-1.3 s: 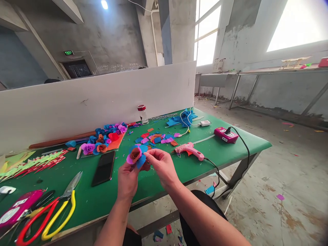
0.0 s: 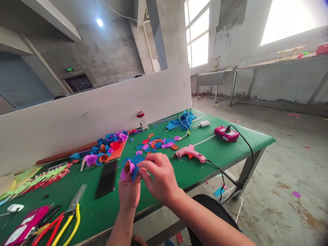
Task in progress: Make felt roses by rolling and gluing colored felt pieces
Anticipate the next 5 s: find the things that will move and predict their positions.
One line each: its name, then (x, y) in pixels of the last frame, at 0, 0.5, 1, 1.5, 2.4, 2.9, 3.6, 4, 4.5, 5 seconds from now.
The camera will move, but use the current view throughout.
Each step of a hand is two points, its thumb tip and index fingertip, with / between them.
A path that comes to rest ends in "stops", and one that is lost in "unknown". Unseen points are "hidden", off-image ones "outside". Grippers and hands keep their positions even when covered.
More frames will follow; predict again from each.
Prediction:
blue, purple and orange felt rose on a wire stem: (130, 170) (133, 169) (133, 171) (127, 174) (133, 168) (127, 163) (122, 169) (126, 172) (128, 171) (136, 170)
left hand: (140, 169)/(132, 163) (143, 170)/(136, 164) (145, 172)/(137, 165) (134, 171)/(132, 173) (133, 171)/(134, 177) (130, 171)/(132, 172) (128, 173)/(127, 171) (130, 175)/(128, 172) (133, 176)/(131, 174) (137, 173)/(136, 180)
right hand: (142, 167)/(138, 168) (146, 168)/(140, 170) (143, 165)/(140, 171) (141, 164)/(136, 170) (149, 160)/(144, 163) (141, 168)/(140, 172) (138, 171)/(138, 175) (133, 174)/(131, 186) (132, 182)/(133, 183) (146, 161)/(145, 162)

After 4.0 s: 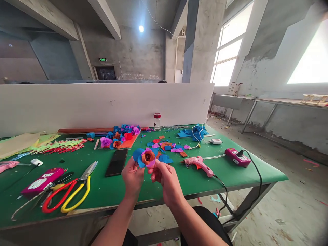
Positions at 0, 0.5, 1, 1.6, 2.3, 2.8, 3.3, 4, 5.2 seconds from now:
blue, purple and orange felt rose on a wire stem: (146, 158) (148, 158) (154, 159) (159, 161) (160, 162) (158, 160) (154, 159) (156, 160) (159, 162)
left hand: (146, 162)/(146, 159) (149, 163)/(147, 161) (152, 163)/(150, 168) (157, 164)/(155, 167) (159, 165)/(154, 171) (156, 163)/(154, 168) (156, 163)/(153, 166) (157, 164)/(153, 169) (157, 165)/(156, 169)
right hand: (156, 160)/(149, 170) (152, 167)/(152, 168) (167, 154)/(165, 155) (165, 154)/(163, 159) (164, 154)/(163, 159) (169, 151)/(167, 161) (162, 160)/(163, 162) (165, 156)/(165, 162) (165, 154)/(165, 160)

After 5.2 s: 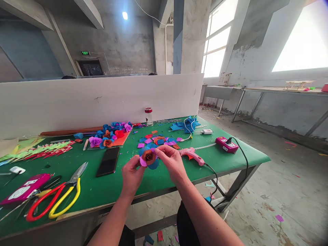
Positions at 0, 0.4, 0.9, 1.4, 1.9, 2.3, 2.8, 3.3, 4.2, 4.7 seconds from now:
blue, purple and orange felt rose on a wire stem: (149, 157) (149, 157) (147, 157) (124, 181) (151, 244) outside outside outside outside outside
left hand: (148, 161)/(147, 165) (148, 161)/(144, 168) (147, 160)/(144, 164) (127, 189)/(126, 185) outside/(153, 242) outside/(154, 244) outside/(156, 243) outside/(156, 241) outside outside
right hand: (154, 150)/(155, 155) (154, 150)/(155, 156) (155, 150)/(156, 156) (152, 200)/(154, 203) outside/(175, 244) outside outside outside outside outside

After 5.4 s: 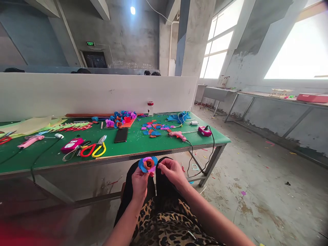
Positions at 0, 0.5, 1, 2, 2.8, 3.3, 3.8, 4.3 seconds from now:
blue, purple and orange felt rose on a wire stem: (148, 164) (151, 165) (151, 167) (150, 165) (153, 168) (156, 171) stops
left hand: (152, 168)/(150, 168) (154, 169)/(152, 168) (157, 169)/(154, 169) (152, 169)/(151, 167) (152, 169)/(154, 170) (152, 170)/(156, 171) (153, 171)/(156, 174) (155, 171)/(156, 174)
right hand: (159, 165)/(159, 170) (160, 160)/(160, 164) (156, 162)/(156, 166) (167, 155)/(167, 158) (158, 165)/(158, 168) (160, 161)/(160, 167) (157, 165)/(158, 169) (160, 160)/(159, 162)

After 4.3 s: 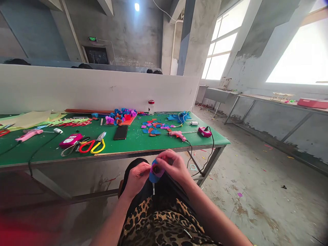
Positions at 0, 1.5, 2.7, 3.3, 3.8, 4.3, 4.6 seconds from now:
blue, purple and orange felt rose on a wire stem: (156, 170) (156, 167) (152, 115) (163, 117) (165, 116) stops
left hand: (153, 170)/(155, 173) (155, 171)/(156, 171) (131, 133)/(130, 137) (139, 136)/(135, 141) (126, 131)/(118, 125) (127, 131)/(119, 128) (127, 129)/(115, 126)
right hand: (159, 159)/(158, 160) (157, 159)/(157, 164) (147, 123)/(147, 125) (157, 123)/(158, 125) (159, 122)/(159, 124) stops

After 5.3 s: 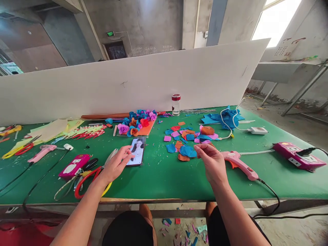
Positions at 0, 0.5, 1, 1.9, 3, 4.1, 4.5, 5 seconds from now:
blue, purple and orange felt rose on a wire stem: (207, 133) (203, 134) (202, 135) (198, 136) (199, 135) (183, 137) (170, 141) (144, 136)
left hand: (131, 153)/(133, 148) (166, 168)/(164, 179) (176, 172)/(177, 185) (180, 177)/(183, 182) (188, 183)/(182, 186) (175, 154)/(176, 149) (176, 154)/(173, 155) (156, 143)/(154, 144)
right hand: (196, 147)/(196, 149) (192, 148)/(192, 149) (191, 149)/(191, 150) (187, 150)/(188, 152) (188, 150)/(189, 152) (177, 153)/(178, 156) (169, 159)/(169, 162) (168, 169)/(169, 168)

